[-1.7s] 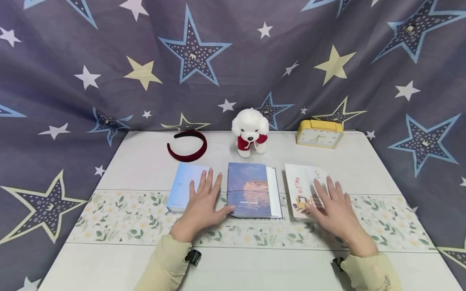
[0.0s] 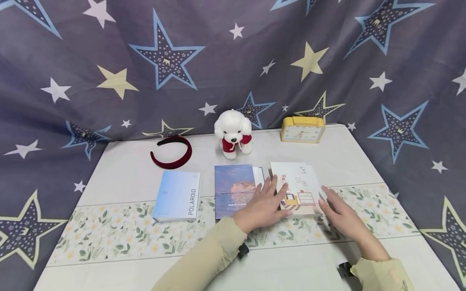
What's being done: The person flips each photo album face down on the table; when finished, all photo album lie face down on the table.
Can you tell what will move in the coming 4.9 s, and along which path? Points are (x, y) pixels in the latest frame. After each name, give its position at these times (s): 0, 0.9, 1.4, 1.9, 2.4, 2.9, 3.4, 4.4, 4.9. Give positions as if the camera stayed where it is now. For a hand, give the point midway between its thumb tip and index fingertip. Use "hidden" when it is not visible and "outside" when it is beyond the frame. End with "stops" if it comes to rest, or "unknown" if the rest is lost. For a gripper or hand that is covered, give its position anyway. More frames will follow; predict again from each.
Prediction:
right hand: (315, 193) (326, 186) (324, 188) (323, 188) (325, 190) (327, 194) (326, 196) (316, 186) (303, 191)

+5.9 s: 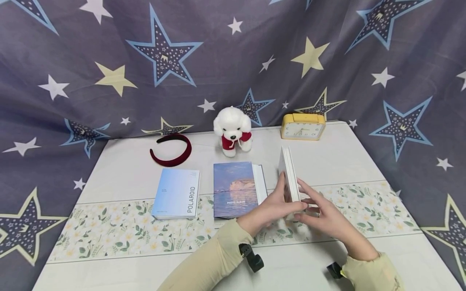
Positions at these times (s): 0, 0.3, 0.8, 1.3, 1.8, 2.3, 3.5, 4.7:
white illustrated photo album: (289, 182) (291, 182) (297, 181) (300, 182) (301, 183) (301, 183) (295, 184) (295, 184)
left hand: (291, 184) (288, 183) (285, 183) (283, 189) (281, 191) (282, 193) (269, 193) (238, 191)
right hand: (291, 196) (292, 196) (299, 195) (302, 195) (313, 192) (312, 191) (301, 194) (256, 186)

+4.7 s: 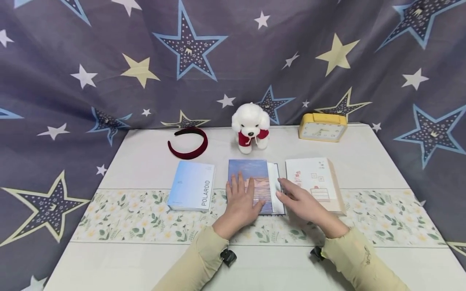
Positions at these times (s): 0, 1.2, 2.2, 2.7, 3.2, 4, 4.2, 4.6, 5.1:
left hand: (254, 188) (252, 187) (250, 187) (249, 185) (247, 182) (248, 177) (247, 176) (246, 173) (244, 174)
right hand: (272, 185) (274, 178) (277, 176) (278, 173) (268, 181) (259, 184) (259, 181) (257, 182) (250, 189)

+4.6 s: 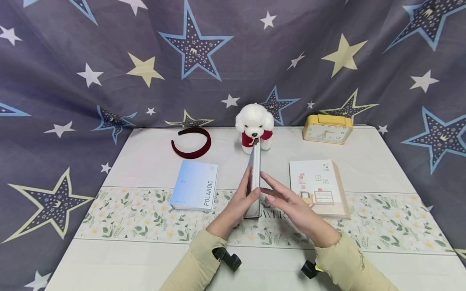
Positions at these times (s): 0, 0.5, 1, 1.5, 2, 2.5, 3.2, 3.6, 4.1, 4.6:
left hand: (249, 174) (247, 175) (239, 172) (236, 172) (238, 179) (244, 186) (245, 193) (241, 191) (209, 179) (191, 182)
right hand: (260, 183) (253, 190) (255, 192) (259, 190) (259, 192) (260, 193) (258, 198) (251, 198) (227, 201) (211, 199)

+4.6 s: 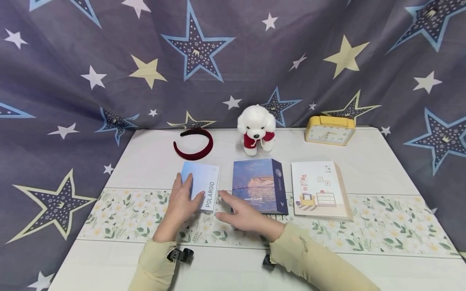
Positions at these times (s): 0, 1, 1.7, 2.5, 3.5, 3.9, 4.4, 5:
light blue Polaroid album: (197, 187) (197, 187) (199, 186) (200, 186) (204, 182) stops
left hand: (192, 183) (194, 186) (193, 186) (192, 185) (203, 184) (204, 182) (198, 178) (184, 177)
right hand: (213, 200) (206, 201) (214, 191) (217, 188) (216, 188) (210, 188) (201, 199) (204, 198)

